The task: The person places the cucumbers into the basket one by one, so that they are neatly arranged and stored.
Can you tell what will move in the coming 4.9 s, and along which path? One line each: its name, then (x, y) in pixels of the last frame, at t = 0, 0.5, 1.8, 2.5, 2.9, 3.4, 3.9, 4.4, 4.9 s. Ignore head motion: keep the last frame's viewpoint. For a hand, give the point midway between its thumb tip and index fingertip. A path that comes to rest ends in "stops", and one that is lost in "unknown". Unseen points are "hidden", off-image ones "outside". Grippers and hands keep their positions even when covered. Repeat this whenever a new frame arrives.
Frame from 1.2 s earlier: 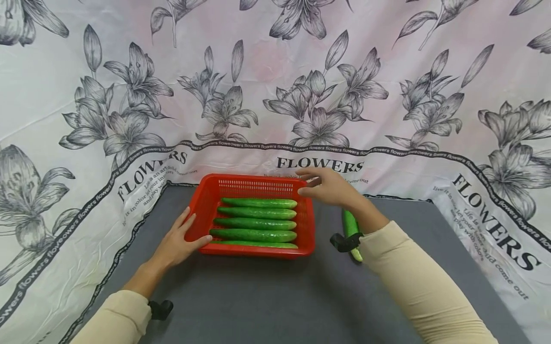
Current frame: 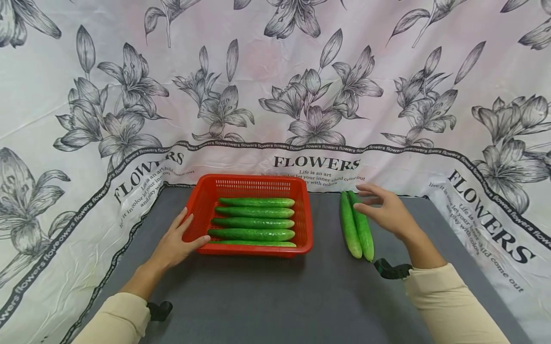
dark green cucumber: (362, 226) (362, 226) (363, 225) (367, 224) (372, 219) (371, 208) (362, 198) (348, 192) (322, 184)
right hand: (358, 195) (367, 203) (365, 219) (372, 219) (377, 215) (376, 204) (369, 197) (361, 193) (340, 187)

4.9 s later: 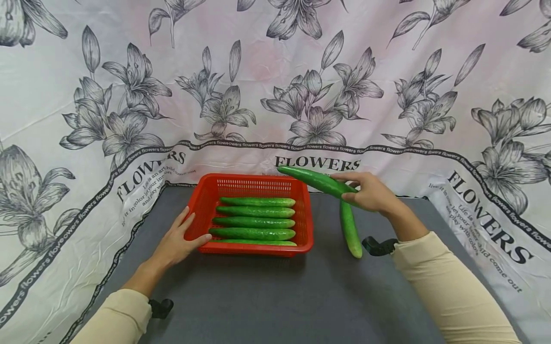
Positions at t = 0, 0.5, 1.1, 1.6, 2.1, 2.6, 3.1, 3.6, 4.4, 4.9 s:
dark green cucumber: (324, 183) (289, 182) (253, 203) (252, 224) (253, 233) stops
right hand: (340, 187) (308, 185) (271, 203) (263, 220) (262, 230) (262, 228) (265, 211) (288, 190) (336, 187) (351, 196)

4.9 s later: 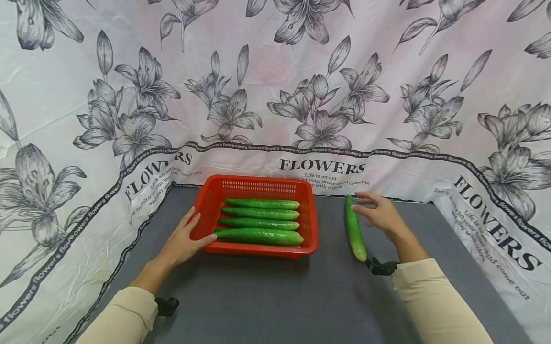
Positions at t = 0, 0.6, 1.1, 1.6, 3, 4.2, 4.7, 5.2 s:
green cucumber with pale end: (353, 228) (353, 228) (353, 228) (354, 229) (342, 197) (284, 189) (266, 200) (258, 213)
right hand: (356, 199) (360, 211) (357, 219) (357, 223) (349, 197) (300, 191) (279, 200) (270, 211)

